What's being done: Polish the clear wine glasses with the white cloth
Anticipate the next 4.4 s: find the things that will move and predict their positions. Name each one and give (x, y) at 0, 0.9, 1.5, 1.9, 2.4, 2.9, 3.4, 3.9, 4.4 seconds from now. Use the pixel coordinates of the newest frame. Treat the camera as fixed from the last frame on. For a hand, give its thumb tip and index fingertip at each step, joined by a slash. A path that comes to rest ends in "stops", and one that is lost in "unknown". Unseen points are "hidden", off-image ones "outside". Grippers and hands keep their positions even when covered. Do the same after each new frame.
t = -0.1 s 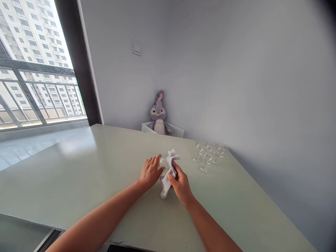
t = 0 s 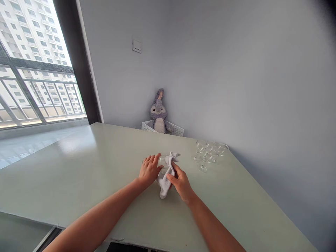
white cloth: (167, 175) (174, 187) (182, 188) (173, 180) (173, 175) (174, 176) (176, 168) (170, 163) (177, 169)
clear wine glass: (162, 165) (165, 178) (171, 181) (168, 168) (169, 167) (170, 168) (166, 170) (166, 166) (172, 166)
left hand: (163, 166)/(162, 156) (168, 175)/(165, 187) (171, 179)/(171, 190) (166, 171)/(167, 166) (165, 169)/(167, 164) (166, 173)/(167, 166) (165, 170)/(166, 178) (163, 172)/(160, 177) (169, 173)/(170, 160)
right hand: (168, 174)/(167, 161) (177, 184)/(173, 181) (182, 181)/(180, 180) (175, 170)/(172, 167) (176, 167)/(174, 166) (175, 168)/(174, 167) (182, 166)/(179, 160) (166, 174)/(162, 164) (186, 160)/(177, 162)

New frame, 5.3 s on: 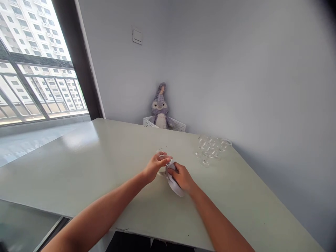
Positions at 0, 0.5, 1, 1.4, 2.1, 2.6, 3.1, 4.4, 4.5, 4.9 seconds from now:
white cloth: (174, 181) (162, 163) (172, 174) (168, 179) (174, 192) (174, 192) (174, 192) (173, 184) (178, 178) (172, 172)
clear wine glass: (163, 160) (156, 155) (162, 157) (161, 156) (156, 153) (192, 161) (229, 158) (218, 155) stops
left hand: (170, 159)/(168, 155) (160, 150)/(165, 155) (164, 153)/(161, 148) (171, 165)/(164, 151) (167, 159)/(161, 151) (178, 177)/(174, 158) (176, 181)/(178, 175) (162, 184)/(165, 179) (164, 171)/(163, 170) (158, 154)/(154, 156)
right hand: (168, 169)/(169, 171) (165, 175)/(162, 166) (178, 159)/(165, 160) (173, 162)/(165, 165) (171, 167)/(169, 165) (186, 160)/(183, 161) (220, 161)/(221, 167) (189, 173)/(187, 176) (192, 166)/(192, 171) (195, 159)/(197, 167)

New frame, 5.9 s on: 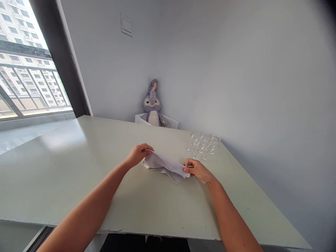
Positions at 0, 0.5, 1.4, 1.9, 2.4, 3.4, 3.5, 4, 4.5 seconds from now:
white cloth: (165, 166) (171, 157) (170, 153) (156, 162) (166, 145) (39, 152) (50, 152) (139, 171) (183, 199)
left hand: (150, 151)/(153, 152) (149, 147)/(152, 146) (146, 146)/(150, 146) (159, 164)/(160, 157) (175, 150)/(173, 144) (74, 146)/(68, 143) (73, 150)/(61, 147) (147, 185)/(151, 170) (191, 207)/(195, 205)
right hand: (184, 169)/(188, 169) (194, 157)/(195, 158) (195, 156)/(194, 155) (174, 168)/(173, 175) (171, 174)/(170, 182) (171, 172)/(172, 181) (170, 174)/(170, 181) (171, 172)/(171, 179) (197, 155)/(198, 155)

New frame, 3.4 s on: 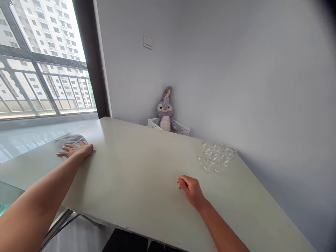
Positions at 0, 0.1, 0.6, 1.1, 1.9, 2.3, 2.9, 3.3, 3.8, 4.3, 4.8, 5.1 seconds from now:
white cloth: (71, 145) (79, 146) (148, 173) (190, 209) (189, 207) stops
clear wine glass: (208, 160) (208, 160) (208, 160) (213, 163) (171, 158) (151, 146) (129, 130) stops
clear wine glass: (203, 151) (203, 151) (203, 151) (203, 151) (203, 151) (203, 151) (203, 151) (203, 150) (164, 147) (152, 145) (135, 144) (123, 136)
clear wine glass: (214, 151) (214, 151) (214, 151) (214, 151) (214, 151) (214, 151) (214, 151) (214, 151) (214, 151) (199, 152) (184, 154) (179, 155)
left hand: (96, 143)/(92, 140) (95, 146)/(87, 143) (155, 189)/(160, 174) (199, 220)/(203, 219) (178, 167)/(173, 158) (155, 148)/(155, 149) (128, 135)/(126, 134) (147, 149)/(146, 147) (153, 153)/(151, 146) (153, 152)/(152, 145) (137, 146)/(138, 145) (127, 142)/(127, 140)
right hand: (180, 179)/(180, 189) (179, 181)/(178, 188) (180, 179)/(179, 187) (209, 165)/(210, 166) (185, 171)/(184, 164) (184, 173)/(181, 171) (193, 167)/(192, 164) (195, 154)/(198, 152) (176, 158)/(178, 151) unknown

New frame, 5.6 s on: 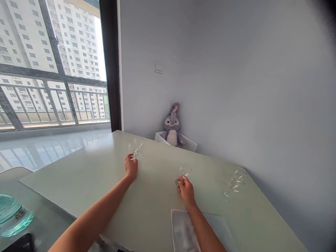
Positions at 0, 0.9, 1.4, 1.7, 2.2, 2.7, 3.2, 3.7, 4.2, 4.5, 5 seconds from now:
clear wine glass: (232, 187) (232, 187) (232, 187) (232, 187) (222, 185) (165, 163) (146, 150) stops
clear wine glass: (184, 175) (145, 166) (127, 156) stops
clear wine glass: (237, 178) (237, 178) (237, 178) (237, 178) (237, 178) (237, 178) (237, 178) (236, 178) (179, 165) (148, 162) (140, 156)
left hand: (138, 161)/(137, 155) (147, 173)/(147, 170) (130, 165)/(130, 161) (128, 165)/(127, 159) (130, 165)/(130, 160) (137, 168)/(140, 165) (136, 168)/(140, 165) (145, 171)/(148, 170) (143, 172)/(147, 171) (144, 183)/(147, 188) (145, 182)/(148, 186)
right hand: (179, 181)/(179, 175) (180, 185)/(180, 177) (181, 184)/(179, 177) (217, 195)/(214, 192) (214, 184)/(215, 182) (162, 166)/(163, 164) (153, 164)/(156, 157) (229, 182)/(239, 182) (175, 167)/(176, 166) (144, 166)/(144, 164) (138, 160)/(137, 158)

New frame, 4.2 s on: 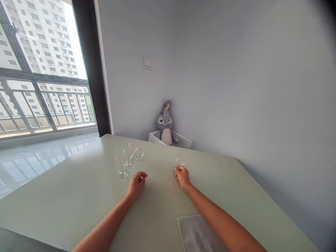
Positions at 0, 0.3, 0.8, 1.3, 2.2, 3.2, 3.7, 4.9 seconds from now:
white cloth: (201, 235) (201, 235) (201, 235) (201, 235) (161, 185) (231, 175) (227, 186) (248, 225)
clear wine glass: (179, 167) (145, 168) (136, 162) stops
left hand: (142, 180)/(146, 177) (144, 192)/(148, 197) (145, 191)/(149, 195) (144, 190)/(148, 195) (146, 192)/(150, 195) (144, 188)/(147, 191) (145, 183)/(148, 185) (143, 168)/(134, 163)
right hand: (175, 168)/(175, 167) (142, 172)/(142, 170) (134, 166)/(133, 165) (169, 189)/(165, 187) (153, 182)/(153, 181) (225, 170)/(224, 168) (216, 178)/(222, 176) (236, 217)/(238, 210)

